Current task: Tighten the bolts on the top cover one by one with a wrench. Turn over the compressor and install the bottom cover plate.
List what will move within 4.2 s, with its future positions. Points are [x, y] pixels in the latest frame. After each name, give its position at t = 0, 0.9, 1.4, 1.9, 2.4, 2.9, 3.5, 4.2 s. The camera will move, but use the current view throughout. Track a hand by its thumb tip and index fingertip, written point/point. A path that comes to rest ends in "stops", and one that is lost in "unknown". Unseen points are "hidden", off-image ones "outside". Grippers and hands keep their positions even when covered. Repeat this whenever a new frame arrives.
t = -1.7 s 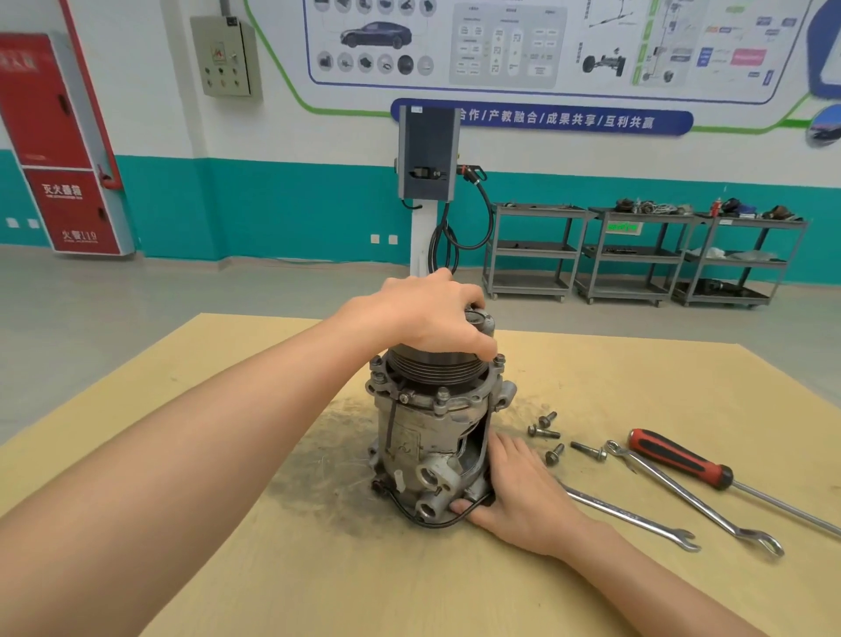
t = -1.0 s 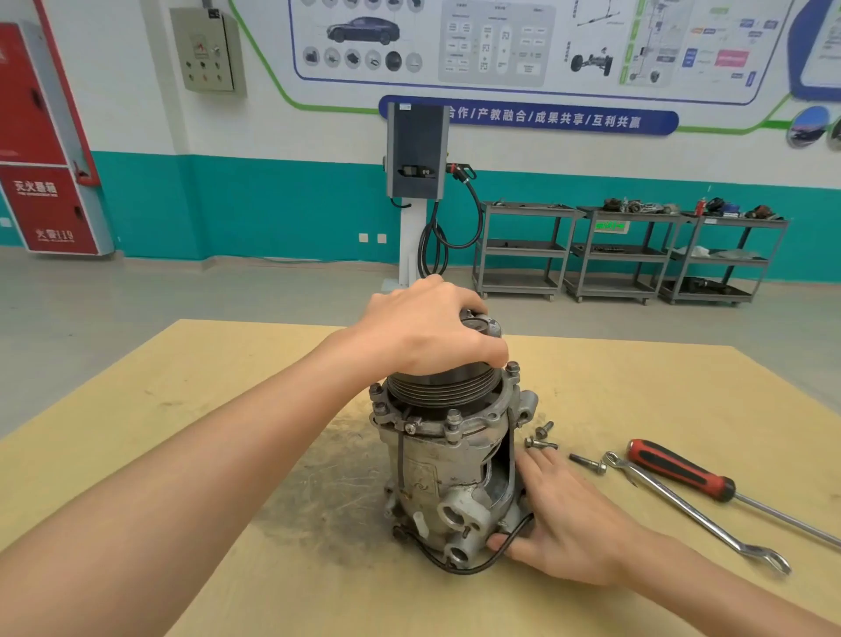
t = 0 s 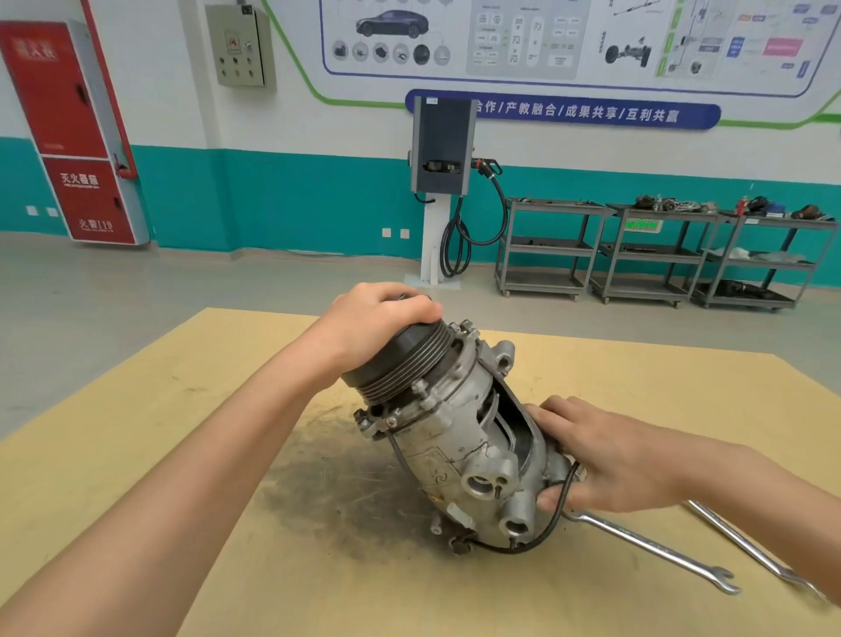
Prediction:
grey metal compressor with black pulley: [453, 431] [407, 439] [414, 438] [395, 438] [402, 436] [410, 442] [408, 434] [408, 443]
left hand: [443, 308]/[447, 310] [326, 375]/[351, 374] [335, 369]/[361, 377] [312, 369]/[340, 370] [407, 434]/[377, 339] [413, 383]/[344, 310] [466, 524]/[440, 388] [458, 509]/[408, 390]
right hand: [528, 500]/[503, 414] [477, 442]/[445, 372] [489, 442]/[453, 366] [451, 424]/[439, 367] [459, 337]/[449, 318] [438, 140]/[399, 141] [511, 394]/[470, 409] [509, 419]/[478, 434]

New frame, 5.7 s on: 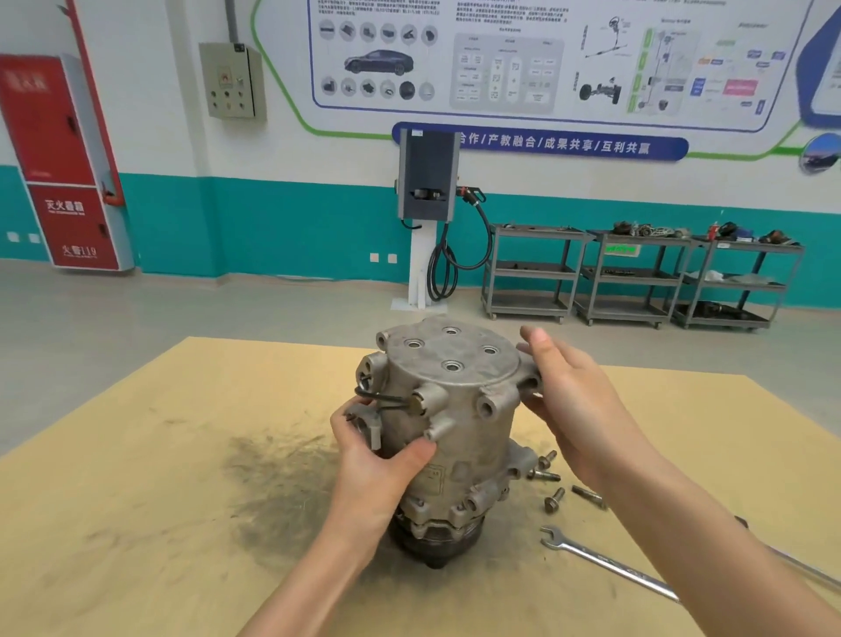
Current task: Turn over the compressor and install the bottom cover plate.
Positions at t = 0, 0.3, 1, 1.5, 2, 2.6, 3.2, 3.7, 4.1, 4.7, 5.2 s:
steel flange bolt: [587, 496] [587, 496] [587, 496] [587, 496] [593, 495] [526, 333] [504, 352] stops
left hand: [433, 449]/[383, 400] [484, 452]/[389, 408] [319, 491]/[336, 494] [413, 527]/[380, 398] [442, 524]/[443, 464] [471, 529]/[406, 410] [472, 508]/[401, 411] [473, 512]/[402, 410] [475, 517]/[402, 413] [466, 511]/[404, 417] [465, 509]/[402, 419]
right hand: [528, 329]/[504, 337] [530, 304]/[511, 295] [610, 455]/[606, 457] [595, 489]/[587, 469] [587, 492]/[590, 483] [534, 308]/[516, 310] [502, 340]/[484, 329] [495, 345]/[492, 348] [500, 349]/[492, 348] [497, 343]/[499, 332] [504, 333]/[496, 327]

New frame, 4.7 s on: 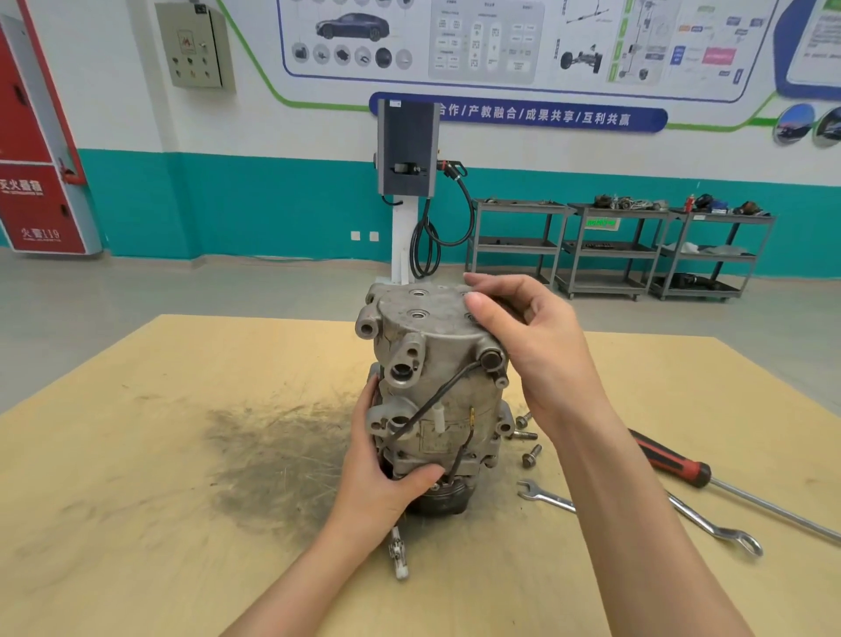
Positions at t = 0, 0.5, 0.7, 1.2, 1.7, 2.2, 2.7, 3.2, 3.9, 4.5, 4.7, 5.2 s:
right hand: [470, 298]/[472, 287] [477, 288]/[469, 282] [476, 295]/[463, 295] [462, 297]/[468, 301] [457, 295]/[472, 305] [463, 296]/[469, 293] [480, 292]/[460, 288] [476, 296]/[462, 299] [465, 294]/[472, 298] [479, 297]/[458, 299] [465, 298]/[477, 307] [467, 295]/[474, 298]

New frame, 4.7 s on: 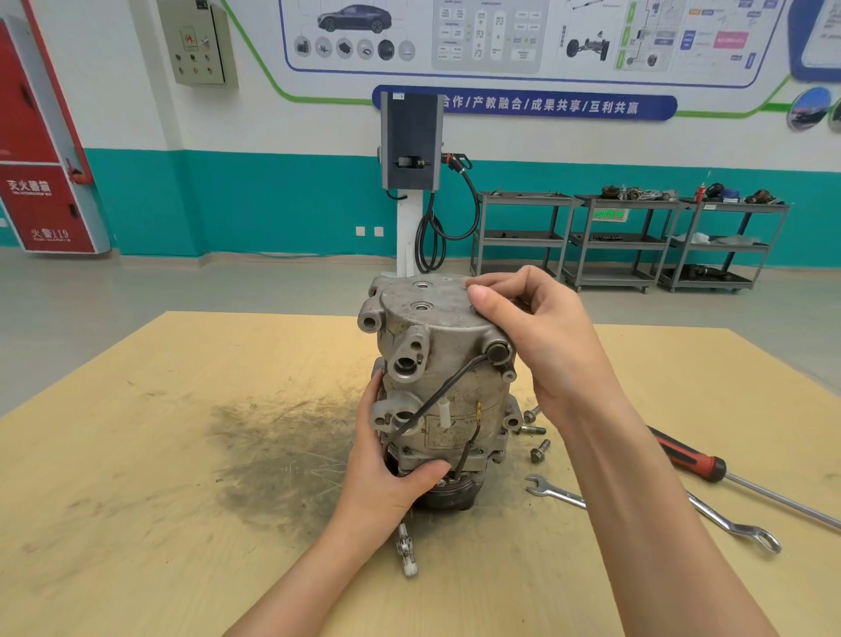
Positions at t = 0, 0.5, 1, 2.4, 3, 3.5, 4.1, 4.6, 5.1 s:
right hand: [470, 290]/[482, 299] [472, 287]/[479, 289] [472, 291]/[485, 293] [472, 295]/[477, 297] [477, 300]/[463, 295] [480, 291]/[463, 294] [471, 294]/[474, 304] [467, 293]/[481, 302] [470, 298]/[481, 303]

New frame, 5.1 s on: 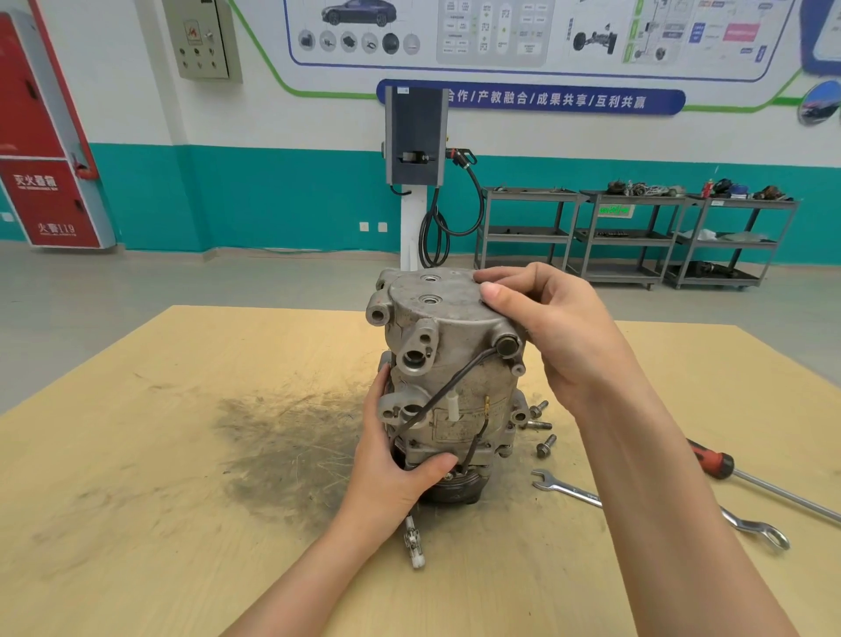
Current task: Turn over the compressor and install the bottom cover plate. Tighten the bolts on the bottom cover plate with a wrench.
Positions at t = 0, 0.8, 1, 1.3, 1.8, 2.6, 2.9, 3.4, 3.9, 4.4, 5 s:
silver open-end wrench: [587, 498] [587, 498] [587, 498] [587, 498] [587, 498] [587, 498] [587, 498] [587, 498] [587, 498] [597, 496] [617, 235]
right hand: [479, 291]/[490, 297] [496, 271]/[481, 279] [492, 288]/[471, 284] [478, 286]/[497, 298] [480, 290]/[491, 296] [486, 290]/[480, 289] [479, 291]/[488, 296] [479, 289]/[482, 297] [556, 366]/[555, 372] [613, 501]/[612, 490] [623, 255]/[599, 256]

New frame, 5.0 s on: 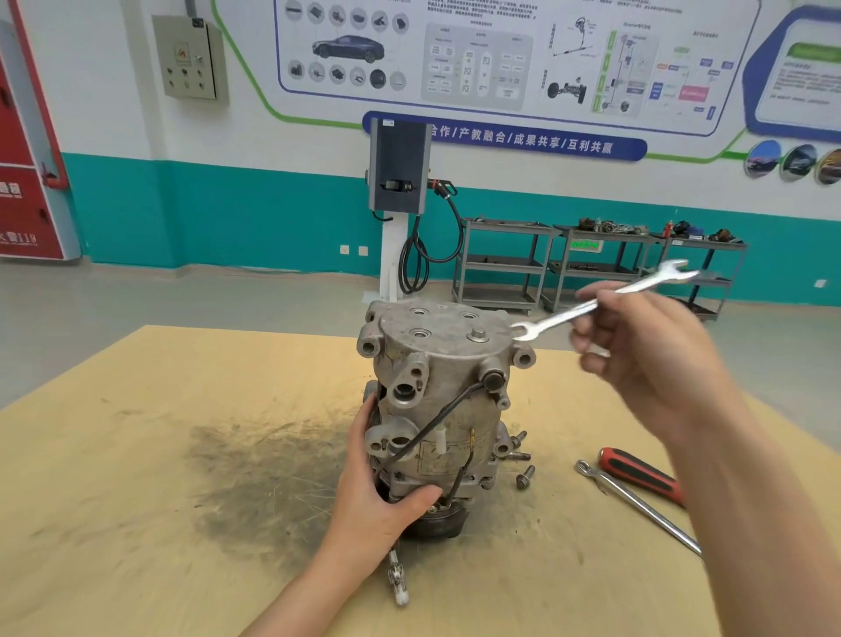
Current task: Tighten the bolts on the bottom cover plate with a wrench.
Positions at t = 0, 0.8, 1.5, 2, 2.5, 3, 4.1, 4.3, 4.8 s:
silver open-end wrench: [605, 301] [516, 309] [511, 309] [496, 308] [496, 312] [511, 316] [510, 315] [513, 316] [519, 308]
right hand: [599, 298]/[578, 298] [512, 301]/[503, 304] [520, 297]/[509, 307] [500, 291]/[491, 308] [499, 295]/[529, 324] [515, 303]/[521, 314] [510, 297]/[520, 316] [517, 297]/[523, 317] [521, 291]/[516, 300]

